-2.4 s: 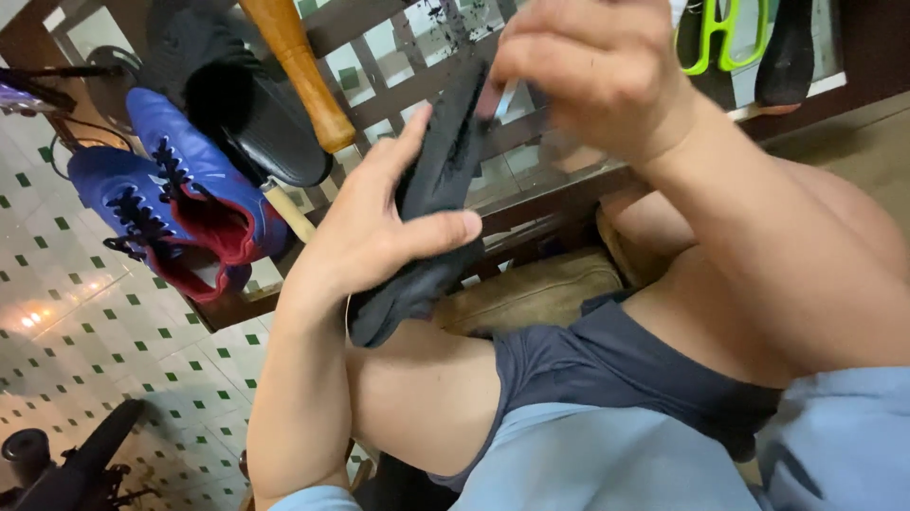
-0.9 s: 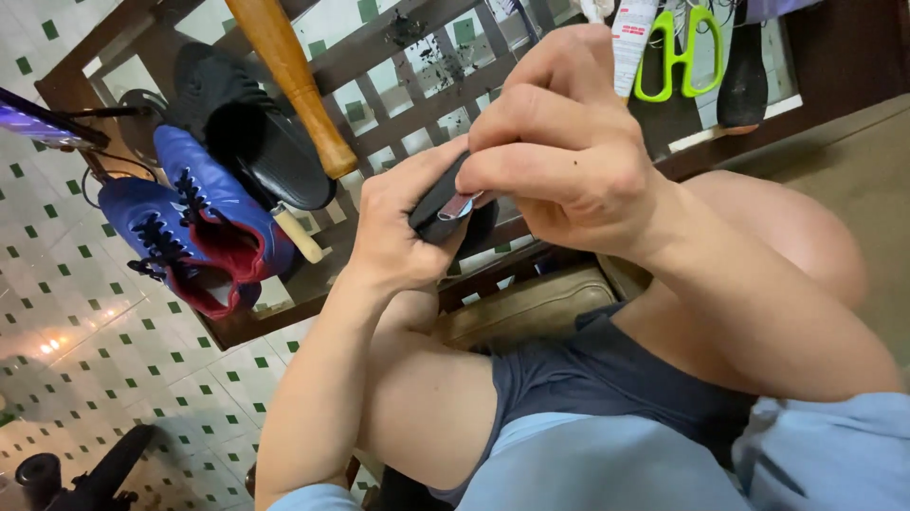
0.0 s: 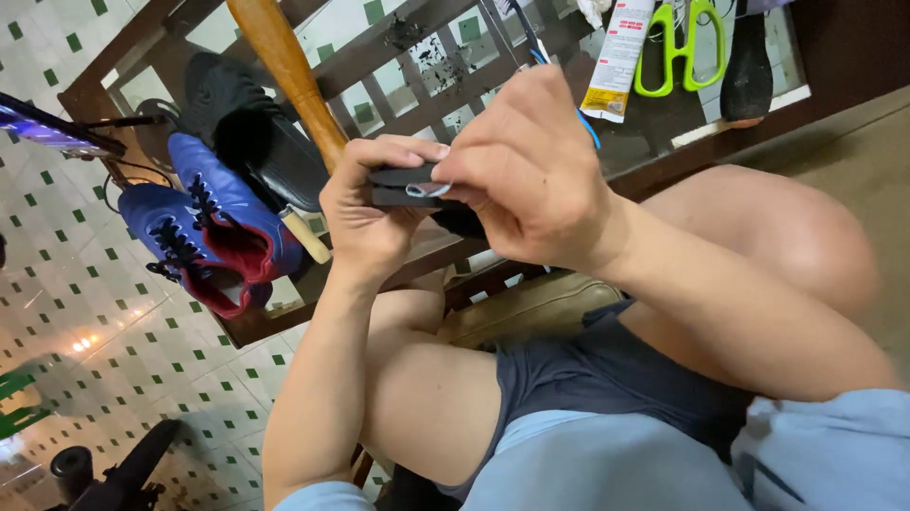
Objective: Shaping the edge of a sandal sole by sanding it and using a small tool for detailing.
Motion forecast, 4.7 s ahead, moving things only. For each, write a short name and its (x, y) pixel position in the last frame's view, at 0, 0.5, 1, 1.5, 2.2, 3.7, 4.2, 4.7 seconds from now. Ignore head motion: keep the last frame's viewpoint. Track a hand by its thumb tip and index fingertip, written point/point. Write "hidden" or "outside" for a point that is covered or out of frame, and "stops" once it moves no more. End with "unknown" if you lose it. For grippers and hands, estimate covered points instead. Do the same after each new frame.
black slide sandal: (422, 192) (398, 178) (408, 172) (389, 167) (381, 171) (466, 190) (459, 198) (439, 195)
folded piece of reddish-brown sandpaper: (429, 189) (426, 173) (418, 171) (403, 166) (427, 166) (472, 186) (481, 185) (481, 173)
left hand: (436, 188)/(411, 169) (401, 169)/(360, 152) (407, 179)/(380, 146) (390, 171)/(365, 142) (364, 167)/(328, 136) (458, 204)/(495, 165) (442, 195)/(467, 161) (421, 201)/(431, 171)
right hand: (450, 185)/(442, 168) (446, 170)/(444, 155) (437, 173)/(435, 158) (421, 167)/(421, 145) (436, 162)/(442, 153) (507, 153)/(515, 166) (501, 147)/(490, 154) (496, 129)/(485, 152)

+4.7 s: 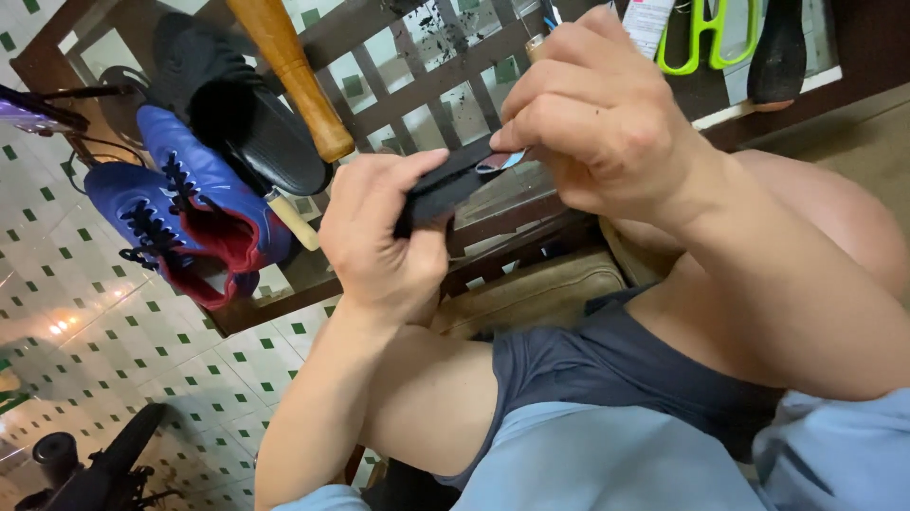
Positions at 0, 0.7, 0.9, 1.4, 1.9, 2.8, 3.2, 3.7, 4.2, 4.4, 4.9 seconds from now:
black slide sandal: (448, 185) (422, 221) (418, 217) (422, 195) (428, 192) stops
folded piece of reddish-brown sandpaper: (499, 162) (472, 209) (466, 184) (453, 171) (457, 170) (469, 148) (471, 138) (470, 152) (454, 183) (472, 156) (465, 167)
left hand: (427, 190)/(440, 157) (442, 250)/(467, 188) (427, 248)/(453, 185) (421, 241)/(435, 175) (427, 235)/(431, 177) (428, 238)/(432, 180) (424, 238)/(432, 179) (421, 240)/(430, 181) (417, 233)/(423, 172) (422, 245)/(432, 174) (421, 239)/(427, 170)
right hand: (517, 111)/(504, 138) (488, 160)/(471, 184) (477, 140)/(470, 166) (443, 160)/(474, 142) (456, 146)/(459, 140) (464, 117)/(466, 124) (461, 114)/(473, 115) (459, 128)/(467, 128) (473, 149)/(447, 152) (482, 124)/(463, 134) (460, 150)/(462, 138)

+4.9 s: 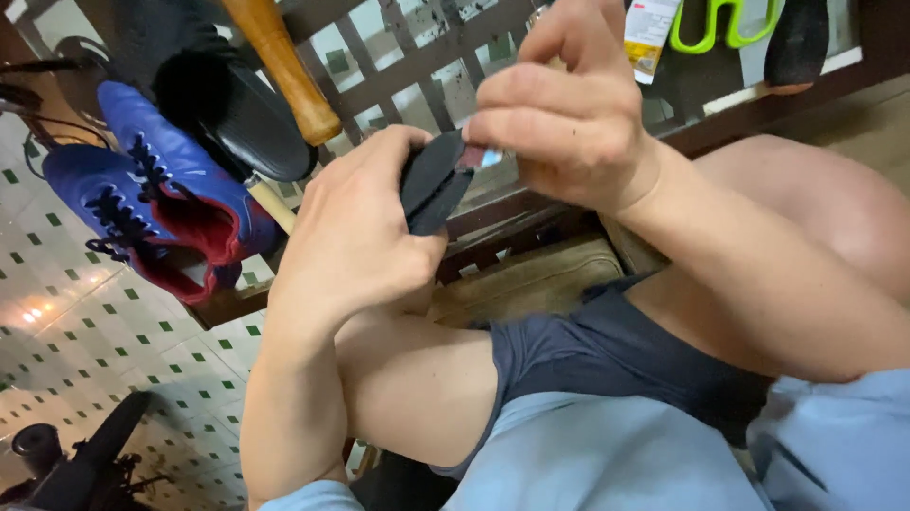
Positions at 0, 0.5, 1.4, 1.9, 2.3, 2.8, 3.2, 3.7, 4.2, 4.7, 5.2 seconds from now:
black slide sandal: (432, 185) (397, 228) (420, 195) (432, 199) (426, 206) (405, 158) (408, 161) (406, 160) (399, 156) (401, 153) (405, 150)
folded piece of reddish-brown sandpaper: (476, 158) (469, 141) (451, 217) (482, 182) (470, 141) (452, 115) (447, 140) (440, 140) (413, 130) (408, 120) (409, 106)
left hand: (424, 235)/(429, 158) (400, 273)/(431, 185) (425, 245)/(470, 156) (428, 227)/(476, 162) (444, 212)/(466, 150) (393, 168)/(358, 108) (399, 168)/(371, 111) (401, 170)/(370, 117) (392, 171)/(361, 111) (394, 164)/(367, 109) (404, 167)/(371, 110)
right hand: (473, 139)/(472, 124) (474, 102)/(478, 118) (487, 130)/(464, 171) (506, 92)/(482, 147) (468, 131)/(483, 136) (473, 108)/(489, 123) (481, 127)/(481, 146) (478, 118)/(479, 144) (456, 104)/(459, 130) (453, 95)/(456, 122) (446, 92)/(456, 117)

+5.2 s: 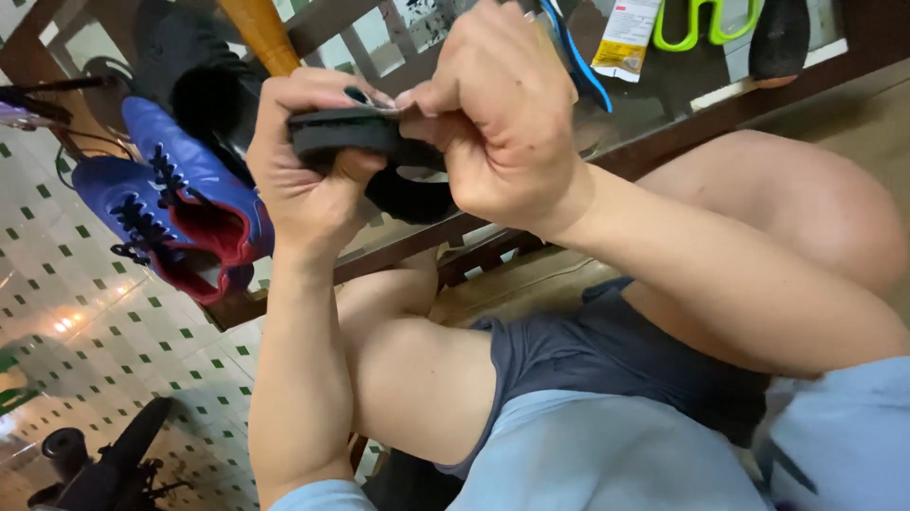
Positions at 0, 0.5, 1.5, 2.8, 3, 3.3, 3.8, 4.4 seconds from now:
folded piece of reddish-brown sandpaper: (377, 104) (374, 111) (423, 125) (405, 128) (437, 133) (405, 117) (412, 110) (424, 125)
left hand: (374, 159)/(346, 109) (379, 161)/(344, 119) (371, 145)/(341, 110) (351, 150)/(329, 104) (353, 152)/(332, 99) (369, 155)/(345, 106) (372, 149)/(350, 99) (365, 161)/(352, 109)
right hand: (410, 89)/(422, 112) (415, 95)/(426, 119) (448, 114)/(448, 121) (456, 111)/(453, 132) (478, 127)/(475, 141) (429, 100)/(433, 121) (439, 93)/(442, 113) (444, 112)/(450, 128)

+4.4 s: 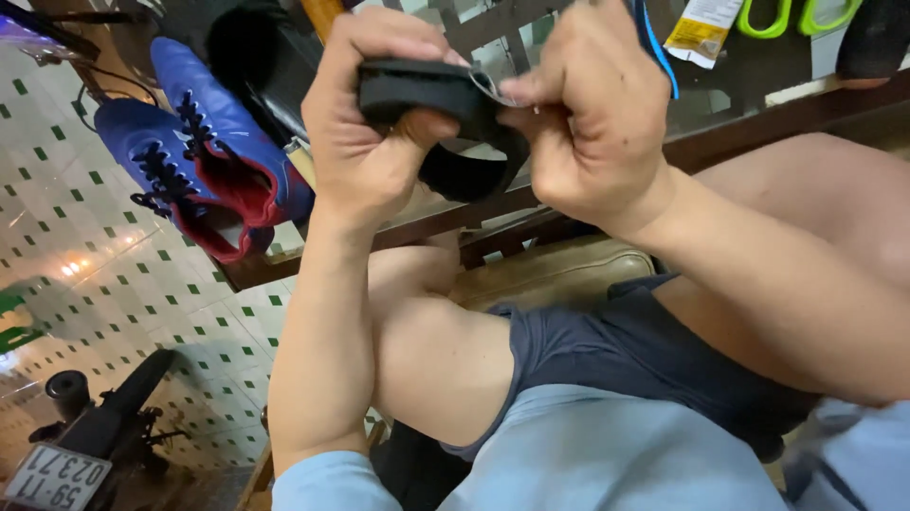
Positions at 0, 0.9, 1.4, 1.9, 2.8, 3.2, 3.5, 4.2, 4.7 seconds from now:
black slide sandal: (448, 111) (441, 102) (455, 102) (467, 112) (450, 111) (442, 110) (452, 114) (468, 108) (459, 109)
folded piece of reddish-brown sandpaper: (496, 89) (514, 107) (522, 68) (482, 85) (498, 112) (507, 50) (428, 80) (483, 57) (492, 66)
left hand: (446, 122)/(431, 61) (422, 103)/(402, 44) (430, 96)/(386, 63) (435, 109)/(418, 95) (404, 86)/(386, 101) (402, 86)/(371, 91) (407, 84)/(384, 90) (427, 88)/(391, 93) (414, 86)/(383, 88)
right hand: (520, 77)/(527, 96) (545, 127)/(552, 119) (526, 94)/(515, 35) (509, 94)/(492, 69) (525, 121)/(511, 116) (528, 79)/(512, 46) (466, 67)/(473, 63) (518, 40)/(535, 54) (530, 35)/(531, 59)

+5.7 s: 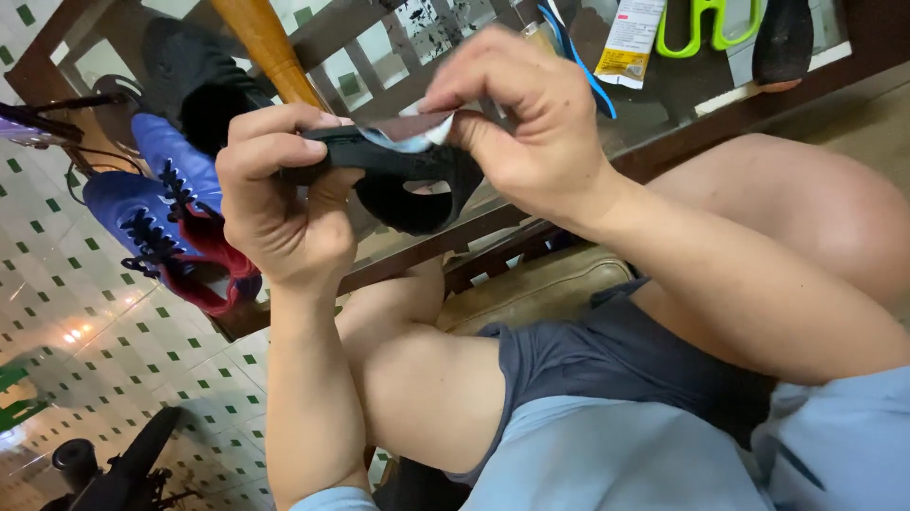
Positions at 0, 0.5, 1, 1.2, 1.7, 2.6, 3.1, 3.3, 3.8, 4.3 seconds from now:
folded piece of reddish-brown sandpaper: (408, 131) (416, 151) (451, 165) (408, 111) (403, 162) (420, 148) (425, 170) (409, 165) (431, 180) (418, 186)
right hand: (425, 109)/(429, 110) (434, 112)/(431, 132) (441, 124)/(453, 153) (440, 124)/(438, 123) (453, 133)/(444, 142) (468, 116)/(441, 132) (466, 137)/(460, 149) (460, 126)/(440, 139) (458, 128)/(462, 152) (442, 125)/(446, 151)

